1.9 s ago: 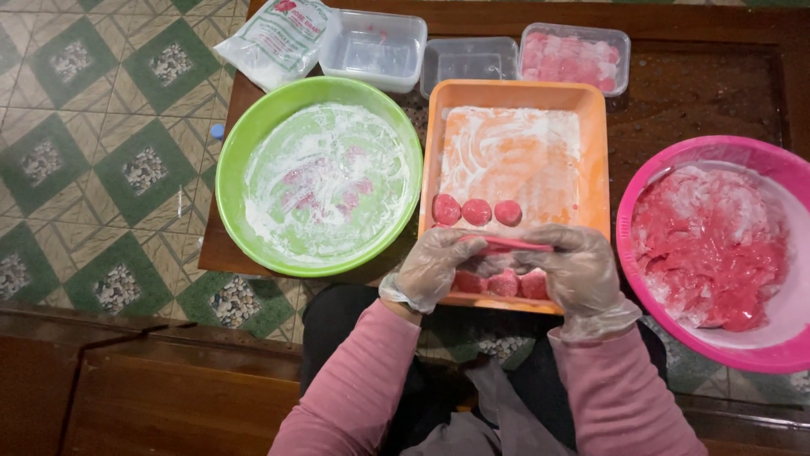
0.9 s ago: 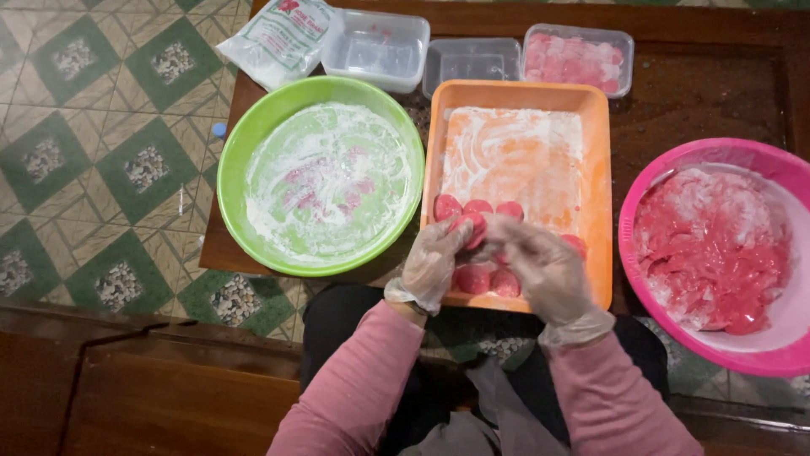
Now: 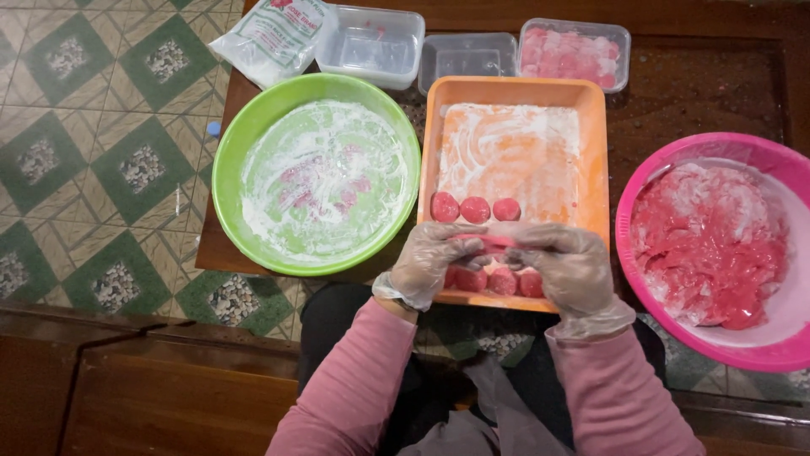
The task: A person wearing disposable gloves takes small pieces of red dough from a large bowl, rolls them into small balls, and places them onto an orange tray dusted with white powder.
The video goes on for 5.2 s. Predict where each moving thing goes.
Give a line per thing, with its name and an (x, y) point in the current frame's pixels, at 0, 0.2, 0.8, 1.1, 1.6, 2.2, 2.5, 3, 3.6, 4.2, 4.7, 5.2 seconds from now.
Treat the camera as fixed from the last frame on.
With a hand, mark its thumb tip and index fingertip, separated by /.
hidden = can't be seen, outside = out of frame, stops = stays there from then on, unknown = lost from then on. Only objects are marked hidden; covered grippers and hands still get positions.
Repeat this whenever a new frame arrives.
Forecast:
small piece of red dough: (495, 239) (504, 236) (481, 215) (475, 233) (479, 247) (511, 234) (509, 210) (473, 224) (490, 245) (503, 220) (471, 218) (484, 221)
left hand: (483, 242)/(487, 229) (472, 234)/(478, 221) (492, 240)/(482, 195) (478, 224)/(481, 212) (498, 247)/(498, 246) (473, 229)/(482, 230) (469, 213)/(483, 205) (487, 229)/(486, 213) (491, 243)/(493, 244) (456, 212)/(469, 214) (490, 231)/(478, 196) (489, 239)/(494, 241)
right hand: (512, 254)/(516, 239) (532, 242)/(541, 231) (466, 273)/(486, 209) (489, 244)/(493, 208) (478, 256)/(470, 231) (528, 240)/(531, 222) (536, 225)/(539, 196) (489, 250)/(496, 210) (497, 258)/(493, 239) (544, 225)/(551, 213) (473, 268)/(486, 207) (477, 259)/(475, 234)

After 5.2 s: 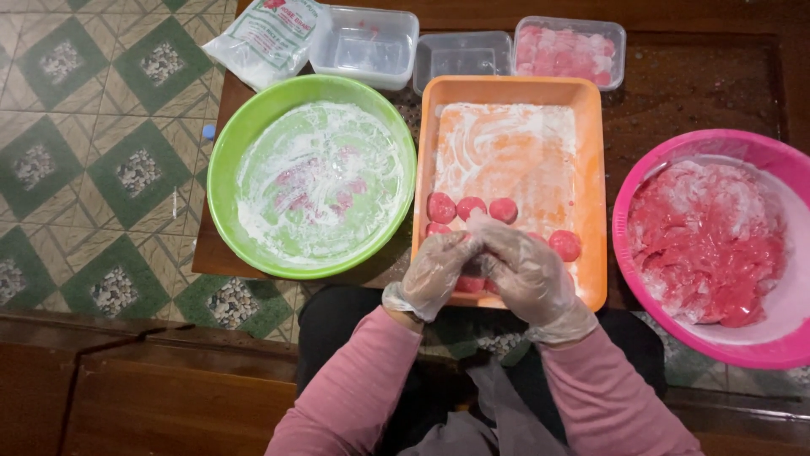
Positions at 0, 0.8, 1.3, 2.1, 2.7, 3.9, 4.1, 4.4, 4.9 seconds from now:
small piece of red dough: (478, 218) (498, 223) (459, 219) (496, 238) (500, 208) (501, 235) (503, 222) (489, 211) (478, 232)
left hand: (484, 237)/(489, 238) (455, 211)/(464, 210) (477, 226)/(472, 201) (475, 236)/(486, 237) (474, 222)/(478, 200) (478, 227)/(484, 232) (464, 215)/(473, 220) (484, 238)/(483, 197) (481, 234)/(484, 212)
right hand: (471, 257)/(469, 232) (529, 228)/(535, 215) (460, 266)/(465, 206) (510, 245)/(516, 231) (499, 238)/(524, 191) (518, 244)/(523, 221) (534, 229)/(541, 207) (484, 259)/(509, 203) (485, 246)/(491, 205)

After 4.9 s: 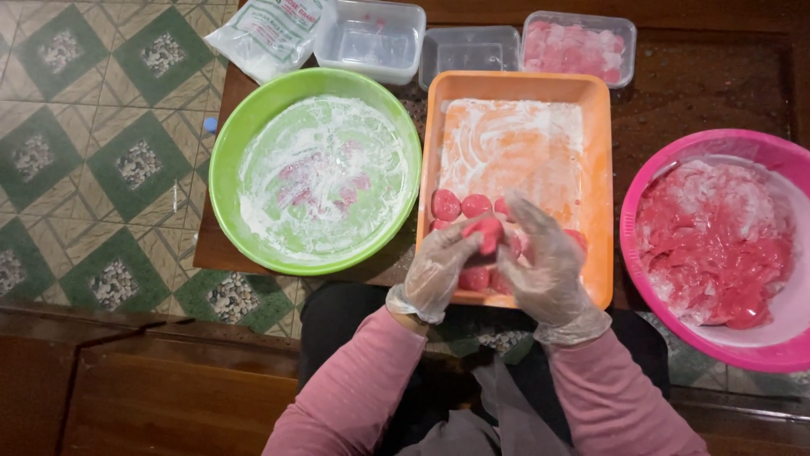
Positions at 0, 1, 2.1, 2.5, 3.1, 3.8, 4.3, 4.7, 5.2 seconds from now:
small piece of red dough: (485, 232) (490, 234) (508, 228) (467, 228) (475, 250) (507, 228) (481, 220) (486, 233) (480, 245)
left hand: (488, 234)/(491, 212) (490, 235)/(490, 207) (488, 231)/(498, 216) (491, 235)/(481, 206) (502, 255)/(498, 252) (460, 216)/(468, 213) (497, 243)/(492, 203) (499, 233)/(499, 212) (499, 246)/(496, 231)
right hand: (492, 246)/(500, 205) (480, 253)/(486, 221) (518, 226)/(527, 219) (490, 256)/(487, 213) (480, 260)/(474, 241) (537, 236)/(537, 217) (471, 272)/(493, 208) (487, 246)/(490, 211) (485, 254)/(481, 248)

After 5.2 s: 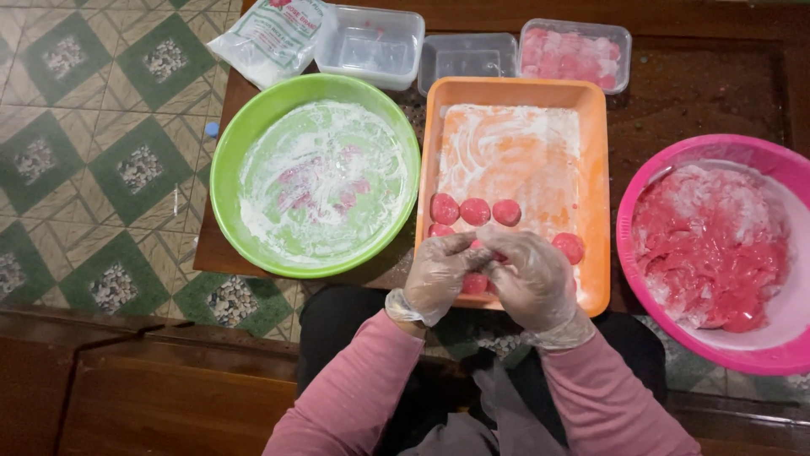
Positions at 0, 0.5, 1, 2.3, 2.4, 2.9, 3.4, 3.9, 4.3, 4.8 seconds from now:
small piece of red dough: (477, 246) (494, 237) (498, 233) (495, 246) (497, 242) (505, 214) (471, 234) (478, 248) (498, 231) (469, 238)
left hand: (496, 247)/(494, 232) (469, 230)/(473, 222) (499, 244)/(497, 217) (484, 240)/(484, 239) (473, 232)/(476, 233) (481, 223)/(488, 199) (485, 234)/(493, 228) (489, 239)/(486, 244) (470, 222)/(476, 233) (488, 238)/(497, 232)
right hand: (482, 254)/(479, 249) (512, 241)/(522, 225) (493, 233)/(498, 216) (499, 261)/(506, 238) (509, 253)/(515, 230) (521, 237)/(529, 204) (483, 254)/(498, 206) (480, 258)/(484, 245) (532, 232)/(538, 214) (484, 258)/(470, 223)

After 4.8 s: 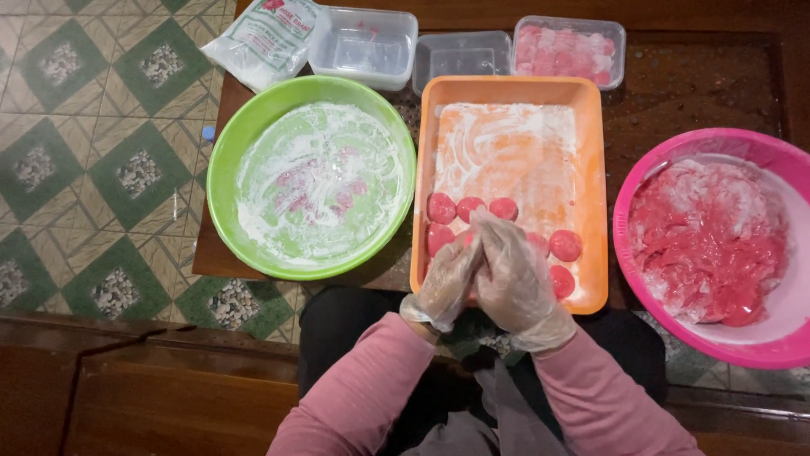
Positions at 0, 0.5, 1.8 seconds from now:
small piece of red dough: (468, 237) hidden (486, 254)
left hand: (487, 237)/(497, 231) (485, 256)/(488, 242) (485, 251)/(481, 241)
right hand: (483, 256)/(470, 221) (474, 262)/(460, 231) (479, 264)/(480, 246)

